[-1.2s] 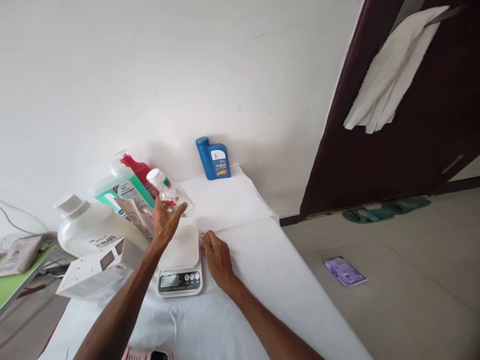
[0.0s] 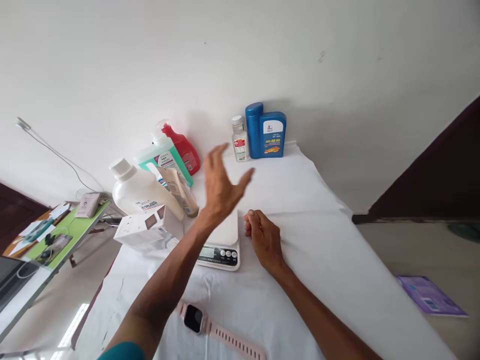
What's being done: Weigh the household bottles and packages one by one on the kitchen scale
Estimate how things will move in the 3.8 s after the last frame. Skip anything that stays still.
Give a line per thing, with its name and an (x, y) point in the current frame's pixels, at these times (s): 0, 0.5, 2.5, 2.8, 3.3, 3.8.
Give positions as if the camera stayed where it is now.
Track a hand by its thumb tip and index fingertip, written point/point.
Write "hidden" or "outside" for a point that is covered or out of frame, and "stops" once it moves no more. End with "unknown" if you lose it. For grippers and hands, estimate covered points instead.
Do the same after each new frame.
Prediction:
beige conditioner tube: (179, 191) (179, 190) (209, 191) stops
left hand: (248, 167)/(227, 145) (176, 179)/(162, 159) (187, 231)/(192, 218) (182, 230)/(193, 222) (182, 234)/(192, 226) (198, 240)/(192, 223)
right hand: (251, 208)/(246, 225) (250, 209)/(246, 225) (239, 216)/(238, 222) (238, 216)/(237, 221) (247, 211)/(245, 219) (247, 210)/(244, 220)

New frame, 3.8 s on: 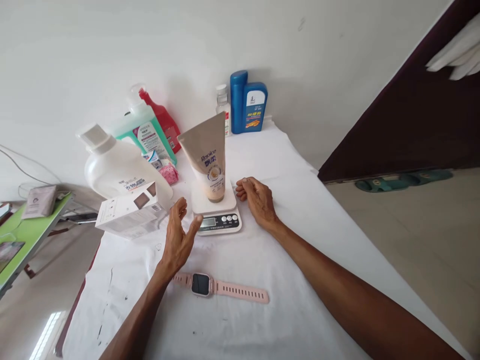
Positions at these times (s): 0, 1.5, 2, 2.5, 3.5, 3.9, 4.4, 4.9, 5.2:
beige conditioner tube: (209, 158) (206, 107) (212, 98) (208, 106) stops
white cardboard box: (132, 211) (132, 211) (132, 211) (132, 211) (176, 191) (204, 179) (207, 177) stops
left hand: (199, 211)/(187, 197) (215, 122)/(208, 120) (222, 120)/(209, 120) (247, 258)/(213, 199) (165, 213)/(136, 188) (196, 191)/(181, 167) (168, 207)/(174, 200) (175, 208)/(177, 207) (171, 207)/(178, 207)

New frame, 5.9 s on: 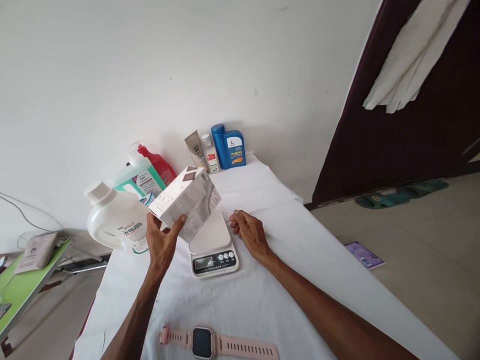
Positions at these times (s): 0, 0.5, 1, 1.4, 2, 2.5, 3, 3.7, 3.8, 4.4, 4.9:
white cardboard box: (187, 203) (229, 162) (237, 160) stops
white laundry detergent jug: (120, 220) (120, 220) (120, 220) (120, 220) (125, 229) (117, 229) (181, 193) stops
left hand: (183, 214)/(165, 208) (227, 169)/(213, 164) (234, 169)/(218, 163) (185, 221)/(159, 201) (104, 233)/(104, 252) (88, 240)/(86, 266) (158, 198)/(151, 222) unknown

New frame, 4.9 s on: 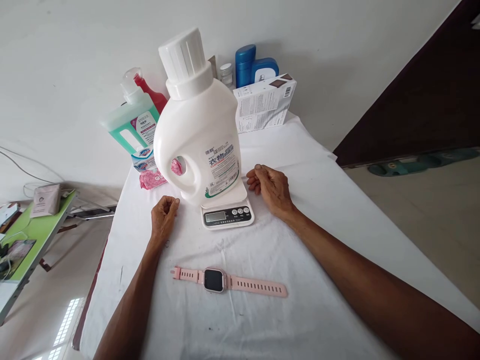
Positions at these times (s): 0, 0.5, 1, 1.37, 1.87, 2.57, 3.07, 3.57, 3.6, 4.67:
white laundry detergent jug: (198, 132) (198, 132) (206, 136) (199, 92) (209, 105) stops
white and blue soap box: (144, 160) (144, 160) (144, 160) (144, 160) (144, 160) (144, 160) (146, 159) (160, 158) (167, 160) (220, 181)
left hand: (178, 200)/(175, 208) (154, 191)/(167, 191) (180, 133)/(170, 163) (172, 75)/(166, 115) (188, 91)/(186, 119) (198, 104)/(183, 107) (164, 157)/(130, 157) (176, 164)/(141, 152) (184, 167)/(150, 153) (189, 190)/(186, 199)
right hand: (254, 161)/(248, 179) (258, 159)/(249, 178) (263, 157)/(251, 177) (264, 156)/(250, 176) (260, 157)/(250, 177) (253, 160)/(248, 179) stops

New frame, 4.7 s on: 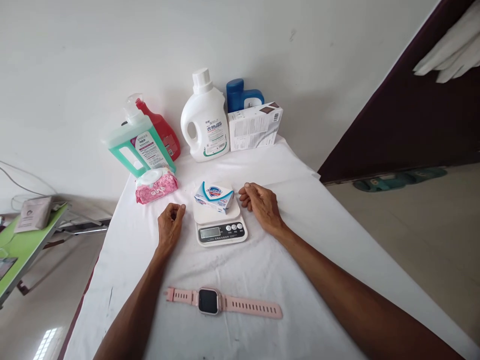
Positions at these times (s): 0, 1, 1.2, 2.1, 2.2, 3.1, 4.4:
white and blue soap box: (215, 197) (213, 196) (215, 192) (240, 111) (237, 113) (241, 111) (241, 111)
pink wet wipes pack: (156, 186) (156, 186) (156, 186) (156, 186) (156, 186) (157, 187) (199, 189)
left hand: (185, 205)/(182, 214) (186, 209)/(185, 215) (187, 209)/(185, 215) (187, 209)/(186, 216) (187, 210)/(187, 216) (163, 195)/(141, 181) (199, 200)/(181, 187)
right hand: (245, 180)/(241, 196) (211, 209)/(217, 188) (215, 200)/(220, 182) (230, 121)/(241, 108) (229, 125)/(246, 107) (242, 197)/(244, 204) (246, 194)/(246, 202)

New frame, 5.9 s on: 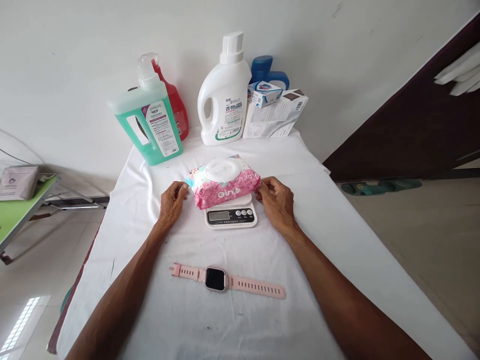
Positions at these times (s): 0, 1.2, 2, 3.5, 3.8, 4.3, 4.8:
pink wet wipes pack: (225, 182) (219, 178) (237, 141) stops
clear jug of green liquid: (149, 120) (149, 120) (149, 120) (130, 174) (189, 140) (223, 141) (210, 144)
left hand: (186, 185)/(188, 192) (225, 186)/(204, 170) (240, 144)/(224, 129) (112, 169)/(101, 202) (170, 128)/(149, 172) (215, 129)/(190, 163) (171, 150)/(185, 156)
right hand: (256, 182)/(257, 189) (264, 180)/(260, 187) (266, 179)/(262, 188) (261, 178)/(258, 186) (263, 177)/(260, 186) (265, 177)/(262, 186) (268, 177)/(265, 186)

